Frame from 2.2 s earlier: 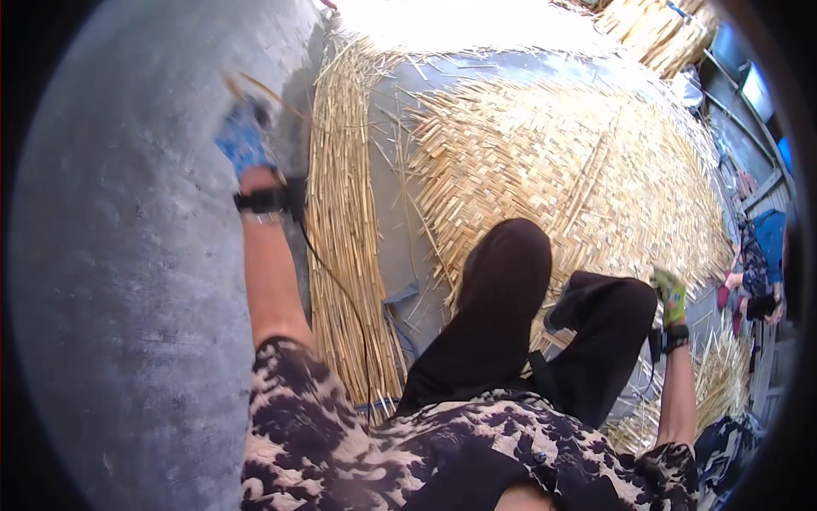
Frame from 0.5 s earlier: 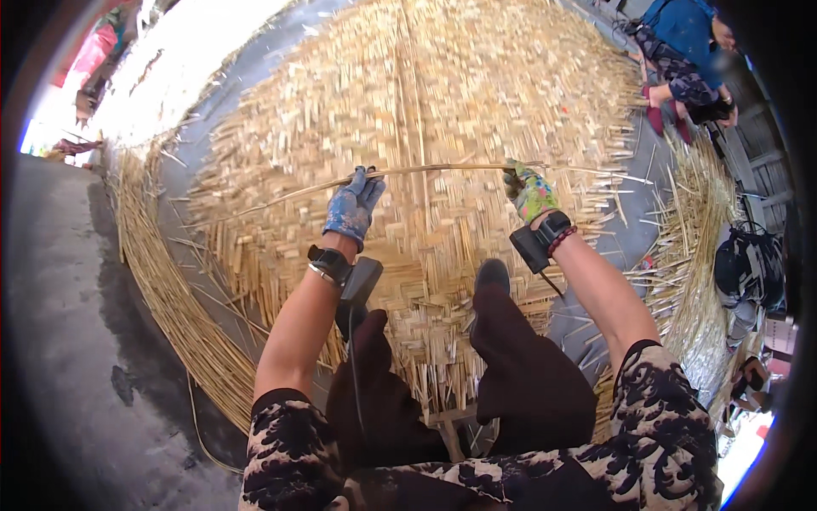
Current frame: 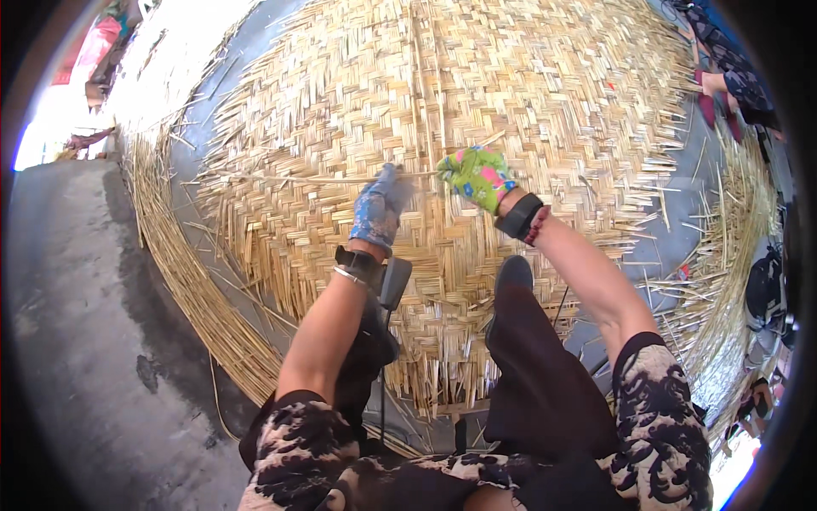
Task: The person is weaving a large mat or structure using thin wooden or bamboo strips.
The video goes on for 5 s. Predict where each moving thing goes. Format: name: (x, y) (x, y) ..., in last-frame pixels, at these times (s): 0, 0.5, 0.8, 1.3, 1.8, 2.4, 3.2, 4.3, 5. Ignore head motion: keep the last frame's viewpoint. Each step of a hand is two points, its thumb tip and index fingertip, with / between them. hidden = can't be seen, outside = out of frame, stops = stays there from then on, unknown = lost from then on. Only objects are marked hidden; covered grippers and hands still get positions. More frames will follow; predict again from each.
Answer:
long thin reed strip: (421, 175) (438, 198) (444, 203) (446, 213) (441, 216) (444, 222) (443, 223) (447, 223) (451, 194)
left hand: (391, 174)/(399, 172) (426, 194)/(423, 187) (434, 203)/(433, 200) (434, 213)/(431, 204) (430, 212)/(431, 211) (434, 221)/(434, 219) (440, 224)/(444, 226) (431, 219)/(429, 212) (432, 193)/(420, 183)
right hand: (450, 176)/(449, 174) (459, 202)/(455, 204) (456, 211)/(454, 205) (462, 205)/(452, 208) (451, 215)/(448, 216) (457, 228)/(454, 225) (463, 233)/(456, 225) (463, 228)/(458, 224) (472, 174)/(466, 173)

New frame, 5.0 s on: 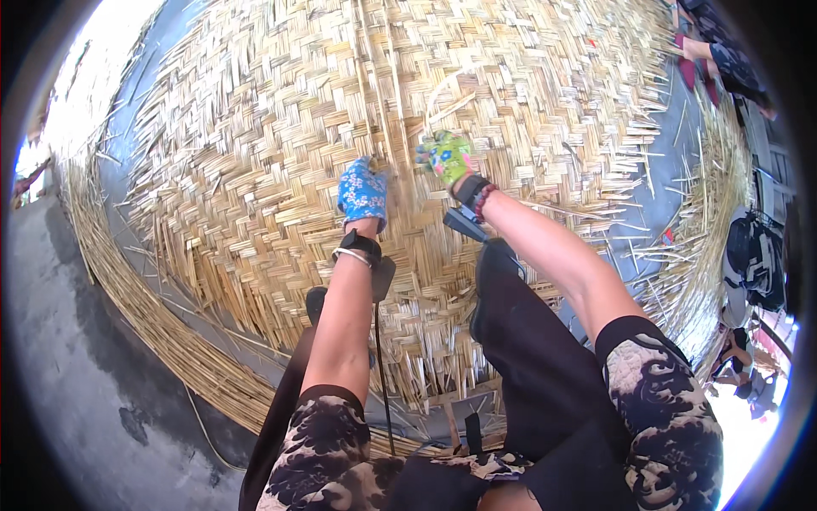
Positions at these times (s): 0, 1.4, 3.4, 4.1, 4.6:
long thin reed strip: (406, 170) (405, 189) (385, 217) (349, 241) (390, 238)
left hand: (383, 172)/(368, 162) (351, 199)/(347, 182) (368, 222)/(361, 217) (136, 340)/(105, 317) (79, 436)/(66, 422)
right hand: (429, 143)/(420, 141) (429, 178)/(426, 173) (423, 226)/(407, 203) (425, 236)/(406, 202) (426, 232)/(404, 199)

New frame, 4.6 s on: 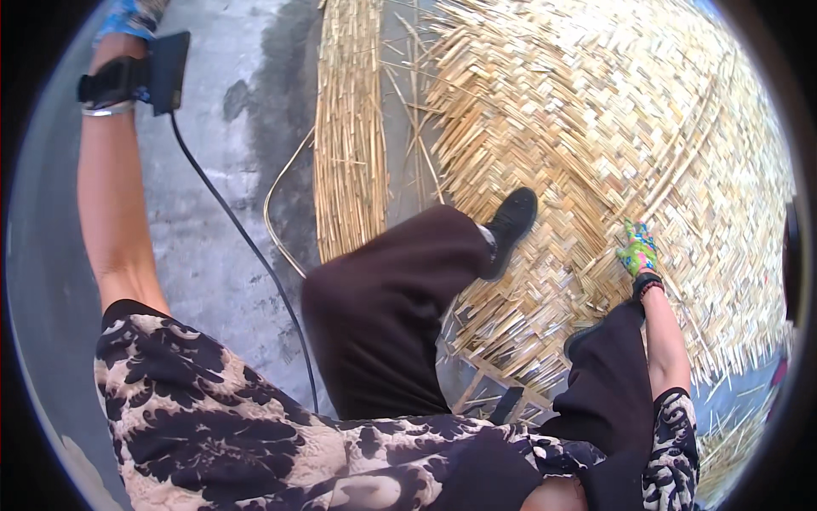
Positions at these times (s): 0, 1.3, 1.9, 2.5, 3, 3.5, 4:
long thin reed strip: hidden hidden (415, 208) (411, 184) (393, 127) (653, 224) (639, 199)
left hand: outside (373, 292)/(350, 285) (412, 296)/(387, 281) (424, 222)/(418, 205) (412, 146)/(416, 143) (564, 229)/(565, 225) (592, 147)/(604, 151)
right hand: (619, 252)/(628, 221) (626, 316)/(632, 303) (615, 314)/(620, 302) (608, 313)/(611, 303) (554, 258)/(558, 226) (747, 255)/(743, 241) (662, 245)/(662, 240)

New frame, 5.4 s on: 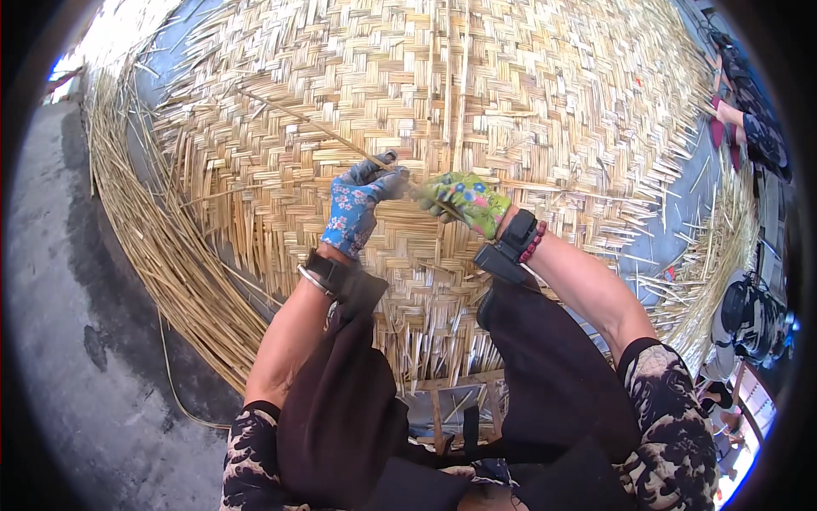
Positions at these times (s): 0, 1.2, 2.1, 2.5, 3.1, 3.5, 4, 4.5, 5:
long thin reed strip: (415, 189) (449, 215) (451, 221) (452, 224) (452, 224) (452, 224) (452, 224) (452, 224) hidden
long thin reed strip: hidden (230, 304) (239, 162) (445, 173) (422, 168) (411, 162) (405, 174) (399, 179) (396, 182)
left hand: (396, 175)/(393, 157) (259, 318)/(250, 328) (249, 199)/(255, 194) (386, 252)/(388, 236) (384, 171)/(381, 161) (375, 152)/(378, 154) (367, 163)/(367, 150) (358, 166)/(362, 158) (381, 172)/(383, 167)
right hand: (430, 190)/(421, 198) (456, 211)/(454, 211) (439, 221)/(430, 197) (547, 109)/(538, 102) (468, 176)/(461, 172) (470, 132)/(442, 150) (445, 174)/(438, 186) (440, 177)/(431, 187) (408, 178)/(406, 179)

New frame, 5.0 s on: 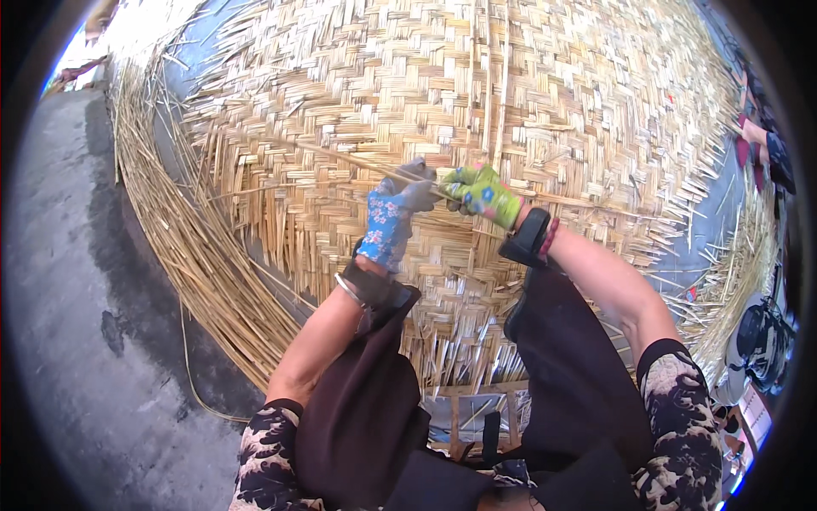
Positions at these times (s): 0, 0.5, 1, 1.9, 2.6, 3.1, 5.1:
long thin reed strip: (437, 190) (430, 184) (433, 179) (410, 188) (393, 184) (366, 180) (489, 141)
left hand: (423, 180)/(425, 175) (417, 176)/(414, 180) (421, 175)/(420, 179) (346, 169)/(346, 157) (357, 174)/(363, 169) (327, 163)/(324, 156) (489, 134)/(493, 130)
right hand: (449, 187)/(446, 187) (443, 183)/(442, 183) (443, 178)/(438, 174) (467, 197)/(464, 211) (420, 174)/(406, 167) (382, 198)/(375, 184) (502, 145)/(498, 131)

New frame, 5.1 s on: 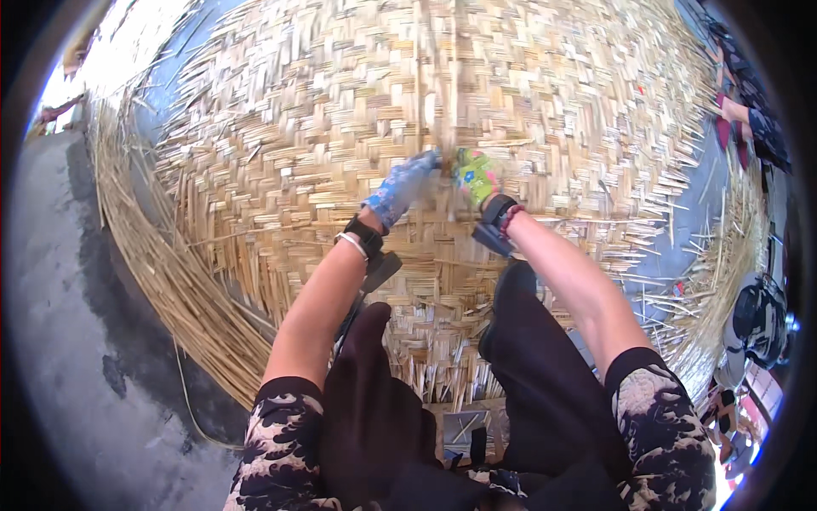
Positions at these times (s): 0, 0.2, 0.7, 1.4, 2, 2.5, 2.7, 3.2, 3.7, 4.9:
long thin reed strip: (447, 164) (428, 154) (425, 180) (421, 207) (445, 208) (446, 212) (450, 208) (429, 199) stops
left hand: (438, 163)/(445, 156) (399, 154)/(403, 140) (368, 181)/(370, 174) (361, 198)/(359, 194) (438, 205)/(423, 203) (449, 211)/(424, 203) (448, 211)/(424, 202) (258, 328)/(262, 328) (270, 381)/(271, 385) (320, 415)/(317, 411)
right hand: (462, 165)/(457, 151) (449, 158)/(448, 162) (459, 178)/(466, 173) (453, 206)/(465, 201) (465, 207)/(467, 196) (468, 202)/(468, 184) (472, 202)/(471, 183) (474, 225)/(470, 205) (453, 261)/(449, 251) (449, 297)/(443, 288)

